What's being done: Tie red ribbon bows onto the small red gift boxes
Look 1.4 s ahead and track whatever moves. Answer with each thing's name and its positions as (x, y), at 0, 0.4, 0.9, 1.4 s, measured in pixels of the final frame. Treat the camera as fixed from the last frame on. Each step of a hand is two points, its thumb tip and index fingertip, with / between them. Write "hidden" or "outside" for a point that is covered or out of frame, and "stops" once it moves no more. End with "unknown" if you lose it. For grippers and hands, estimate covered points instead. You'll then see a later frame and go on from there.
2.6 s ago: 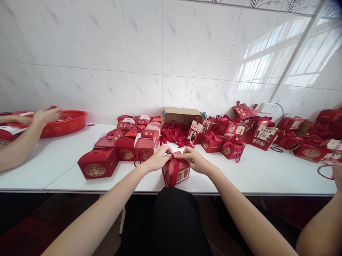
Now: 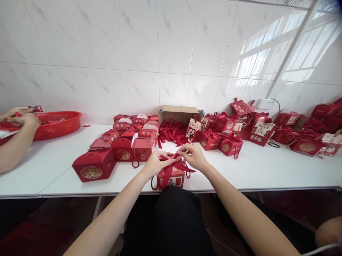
small red gift box with tied bow: (171, 174) (171, 174) (171, 172) (219, 127)
left hand: (176, 160)/(168, 163) (174, 163)/(165, 164) (163, 152)/(165, 153) (165, 168)/(165, 162)
right hand: (179, 152)/(178, 154) (181, 153)/(181, 155) (180, 177)/(177, 152) (215, 131)/(233, 120)

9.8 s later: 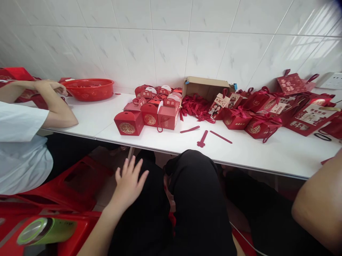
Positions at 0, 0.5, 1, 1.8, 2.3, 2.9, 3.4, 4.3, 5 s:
small red gift box with handle flaps: (168, 117) (168, 117) (168, 117) (168, 117) (168, 117) (168, 117) (168, 117) (169, 116) (177, 128)
red satin ribbon: hidden hidden hidden hidden hidden hidden (183, 112) (236, 96) (201, 135)
left hand: (143, 173)/(141, 162) (144, 164)/(142, 157) (145, 162)/(141, 153) (147, 161)/(139, 151) (156, 148)/(155, 141) (177, 139)/(173, 134) (177, 140)/(173, 133) (173, 115)/(174, 116) (178, 127)/(179, 123)

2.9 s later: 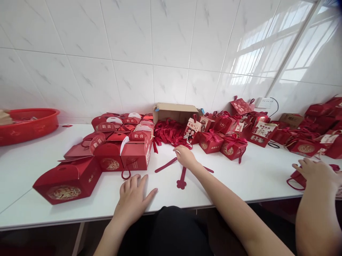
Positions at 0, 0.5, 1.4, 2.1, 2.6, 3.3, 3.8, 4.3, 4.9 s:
small red gift box with handle flaps: (136, 154) (136, 154) (140, 158) (150, 177) (152, 181) (156, 191) (151, 197) (150, 186) (149, 190)
red satin ribbon: hidden (158, 147) (215, 148) (182, 191) (180, 192) (179, 191) (169, 185) (172, 192) (164, 183)
left hand: (153, 189)/(148, 179) (154, 189)/(148, 178) (144, 159)/(146, 157) (151, 180)/(153, 169) (152, 184)/(155, 173) (158, 165)/(161, 166) (164, 145)/(164, 147) (145, 161)/(136, 158) (148, 169)/(143, 165)
right hand: (177, 152)/(172, 152) (156, 145)/(158, 148) (227, 94)/(234, 84) (166, 169)/(173, 166) (161, 169)/(168, 166) (159, 169)/(162, 161) (163, 162)/(162, 161) (208, 143)/(207, 147) (153, 168)/(156, 175)

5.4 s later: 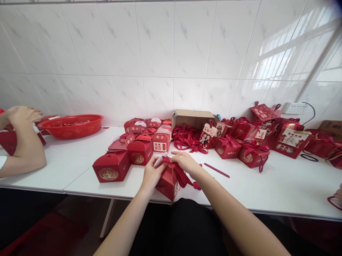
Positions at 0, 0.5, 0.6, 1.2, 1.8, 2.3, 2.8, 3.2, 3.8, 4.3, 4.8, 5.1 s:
small red gift box with handle flaps: (168, 180) (170, 184) (170, 183) (170, 183) (167, 184) (167, 181) (168, 182) (171, 178) (172, 183) (176, 185) stops
red satin ribbon: (181, 174) (181, 172) (181, 172) (181, 173) (182, 174) (183, 170) (181, 172) (183, 165) (176, 172) (184, 168) (177, 162) (173, 162)
left hand: (168, 162)/(164, 159) (169, 163)/(165, 162) (170, 163)/(165, 162) (167, 163)/(164, 163) (155, 157)/(159, 161) (153, 165)/(151, 169) (160, 157)/(160, 162) (161, 161)/(159, 170) (157, 171)/(145, 180) (157, 189)/(159, 186) (149, 163)/(154, 165) (141, 163)/(145, 163)
right hand: (171, 161)/(168, 160) (173, 158)/(174, 162) (172, 158)/(175, 161) (169, 160)/(173, 163) (166, 161)/(168, 165) (175, 152)/(172, 156) (181, 175)/(184, 177) (186, 164)/(191, 173) (189, 171)/(196, 177) (191, 177)/(192, 193) (197, 162)/(198, 160) (198, 160)/(199, 163)

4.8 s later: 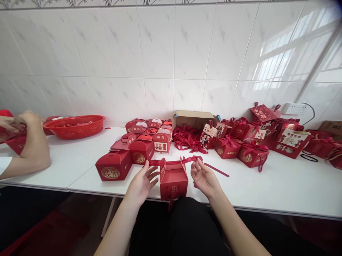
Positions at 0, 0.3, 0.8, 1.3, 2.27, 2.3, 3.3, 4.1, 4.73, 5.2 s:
red satin ribbon: (177, 161) (173, 161) (186, 151) (185, 137) (196, 129) (196, 130) (179, 122) (178, 138) (175, 161) (175, 162)
left hand: (150, 162)/(154, 164) (142, 162)/(146, 162) (154, 133)/(155, 132) (158, 111)/(160, 111) (157, 106)/(161, 108) (157, 105)/(161, 107) (179, 124)/(170, 109) (166, 125)/(163, 122) (149, 157)/(150, 157) (169, 157)/(162, 163)
right hand: (197, 161)/(198, 159) (198, 159)/(199, 162) (191, 133)/(193, 133) (188, 114)/(187, 114) (203, 102)/(201, 101) (204, 101)/(202, 100) (180, 126)/(176, 120) (189, 132)/(178, 128) (213, 157)/(209, 157) (181, 160)/(188, 165)

